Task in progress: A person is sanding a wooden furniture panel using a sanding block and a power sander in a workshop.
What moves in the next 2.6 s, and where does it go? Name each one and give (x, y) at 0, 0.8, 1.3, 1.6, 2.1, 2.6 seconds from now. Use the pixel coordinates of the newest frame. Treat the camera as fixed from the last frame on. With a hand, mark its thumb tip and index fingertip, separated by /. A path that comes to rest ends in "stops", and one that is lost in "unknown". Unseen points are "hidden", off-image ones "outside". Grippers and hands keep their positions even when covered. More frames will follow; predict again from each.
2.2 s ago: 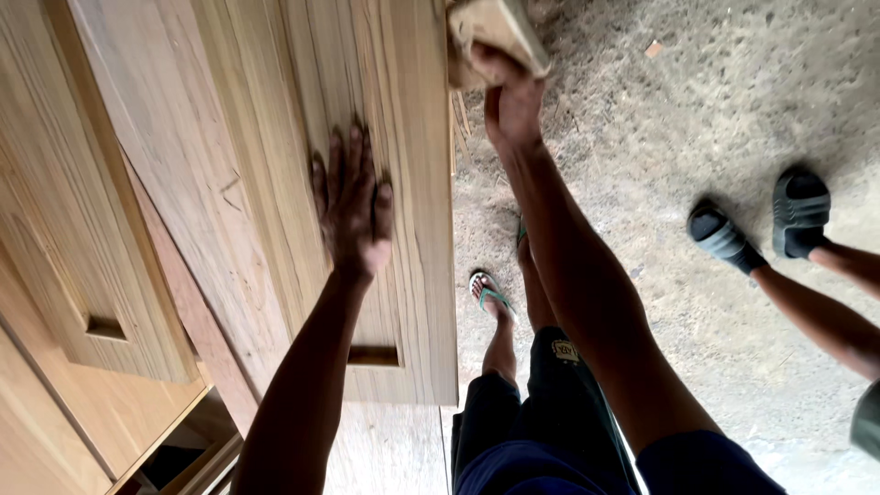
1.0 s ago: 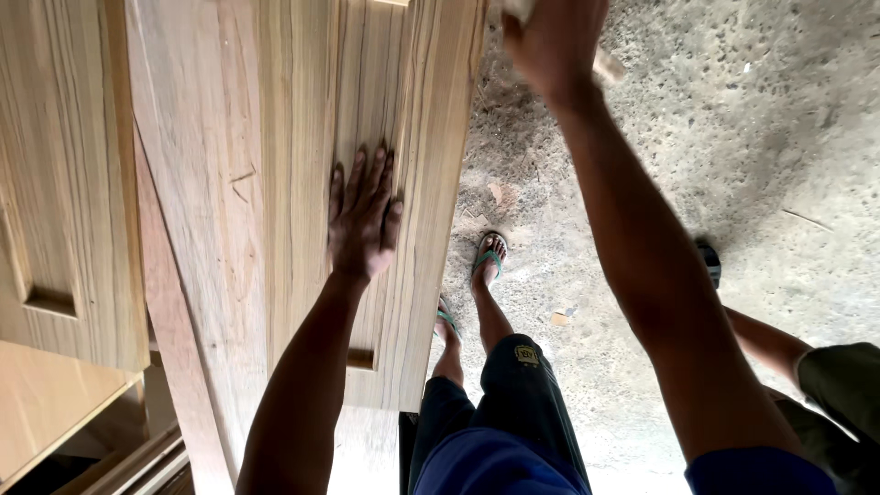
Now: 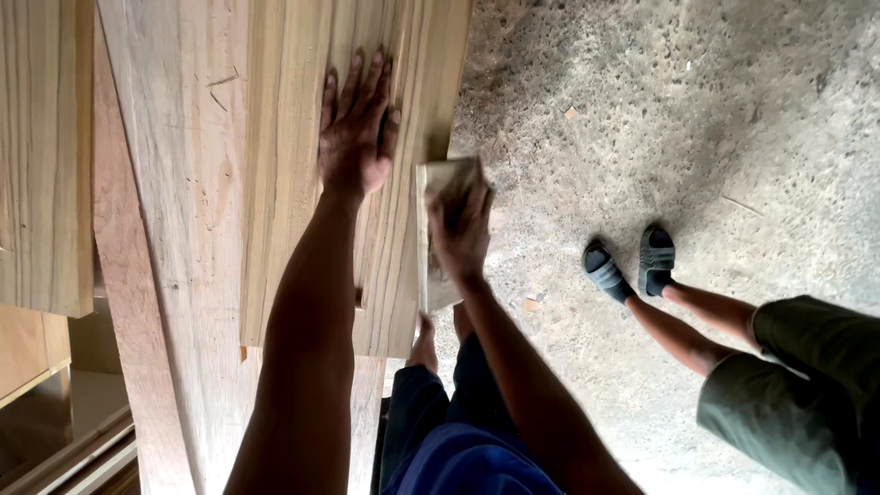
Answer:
wooden sanding block: (451, 231) (440, 127) (456, 113) outside (473, 0) outside
left hand: (395, 111)/(388, 63) (392, 96)/(383, 53) (394, 100)/(388, 56) (392, 97)/(386, 51) (393, 91)/(385, 47) (398, 100)/(390, 54)
right hand: (429, 199)/(485, 162) (420, 53)/(484, 31) (431, 42)/(494, 10) outside outside outside

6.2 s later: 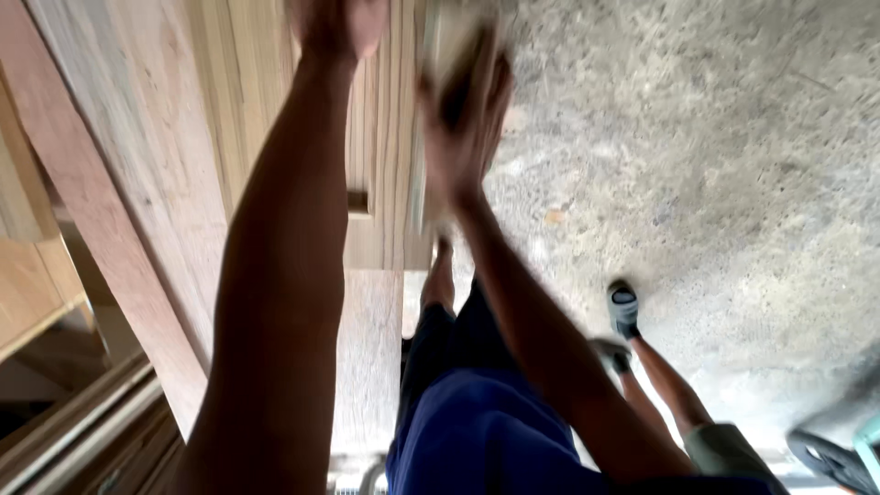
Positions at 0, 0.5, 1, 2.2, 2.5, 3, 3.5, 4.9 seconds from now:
wooden sanding block: (454, 110) (447, 215) (444, 177) outside outside outside outside (451, 112)
right hand: (419, 94)/(495, 50) (416, 170)/(475, 129) (409, 141)/(473, 96) unknown

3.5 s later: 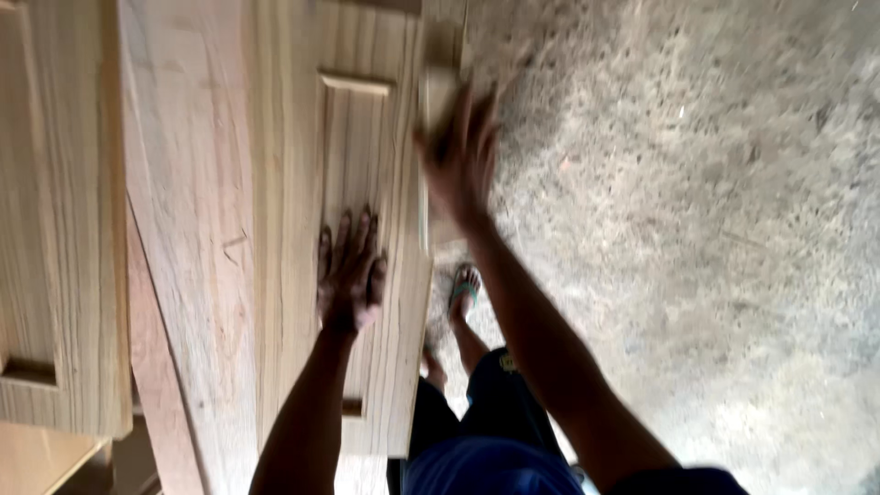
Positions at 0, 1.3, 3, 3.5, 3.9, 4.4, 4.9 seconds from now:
wooden sanding block: (448, 158) (427, 352) (409, 443) (408, 462) (416, 403) (429, 233) (442, 200)
left hand: (382, 262)/(375, 221) (378, 266)/(373, 229) (377, 259)/(371, 226) (374, 265)/(375, 243) unknown
right hand: (414, 113)/(470, 68) (403, 318)/(443, 301) (381, 420)/(425, 383) (382, 431)/(429, 395) (392, 376)/(438, 350) (436, 207)/(434, 217) (409, 161)/(471, 133)

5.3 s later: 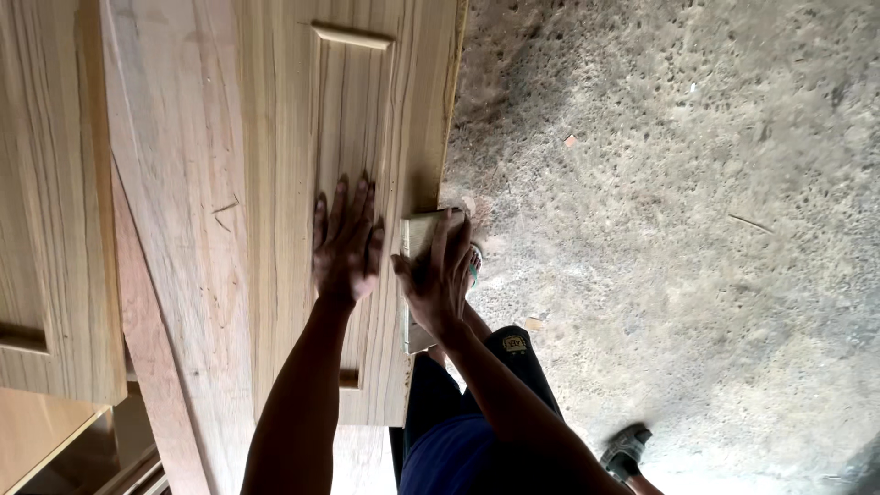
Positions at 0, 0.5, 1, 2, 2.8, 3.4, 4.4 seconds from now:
wooden sanding block: (433, 279) (458, 164) (461, 112) (466, 50) (630, 405) outside outside
left hand: (379, 226)/(373, 188) (377, 227)/(372, 185) (379, 226)/(374, 185) (379, 234)/(375, 192) (386, 241)/(380, 195) (399, 166)/(319, 112) (397, 155)/(315, 96)
right hand: (393, 243)/(449, 194) (422, 99)/(481, 51) (446, 47)/(449, 2) outside (663, 390)/(599, 357) (525, 73)/outside (499, 20)/outside

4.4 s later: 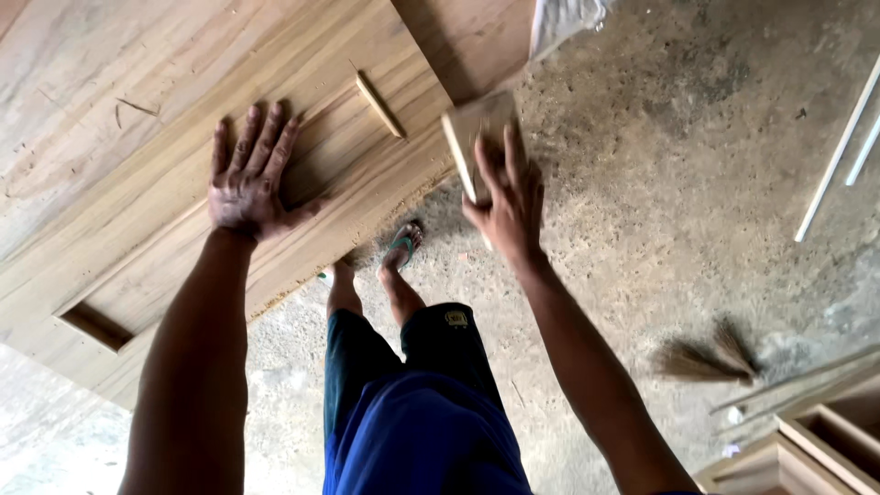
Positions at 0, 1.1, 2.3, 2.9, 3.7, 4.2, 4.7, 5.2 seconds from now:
wooden sanding block: (488, 165) (500, 184) (524, 175) (468, 180) (575, 160) (399, 229) (406, 213) (356, 343)
left hand: (322, 202)/(297, 112) (328, 202)/(294, 122) (316, 207)/(297, 119) (321, 205)/(298, 119) (326, 202)/(293, 126) (317, 195)/(294, 135) (310, 192)/(288, 134) (315, 198)/(310, 163)
right hand: (464, 185)/(479, 139) (474, 204)/(498, 162) (491, 197)/(518, 140) (445, 222)/(448, 176) (539, 163)/(601, 133) (405, 251)/(403, 222) (390, 251)/(403, 215) (336, 373)/(359, 336)

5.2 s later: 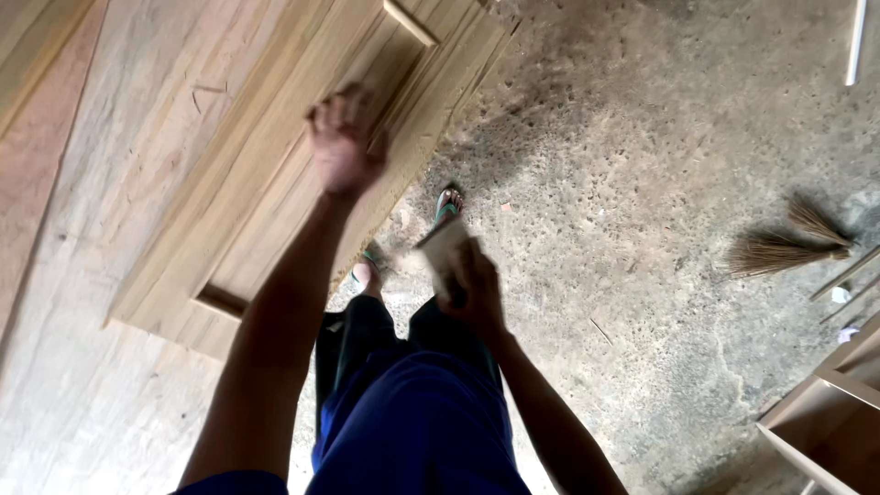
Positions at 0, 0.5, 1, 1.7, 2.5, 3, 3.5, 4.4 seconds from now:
wooden sanding block: (454, 264) (546, 313) (560, 173) (578, 192) (523, 31) (443, 26) (454, 49) (462, 130)
left hand: (385, 123)/(374, 87) (446, 145)/(435, 142) (458, 139)/(444, 129) (452, 134)/(460, 124) (467, 126)/(464, 125) (463, 163)/(458, 137) (416, 181)/(424, 148) (413, 222)/(397, 193)
right hand: (443, 299)/(456, 254) (518, 311)/(569, 291) (532, 182)/(584, 138) (556, 199)/(592, 163) (488, 63)/outside (402, 49)/outside (445, 102)/(458, 41) (472, 166)/(459, 116)

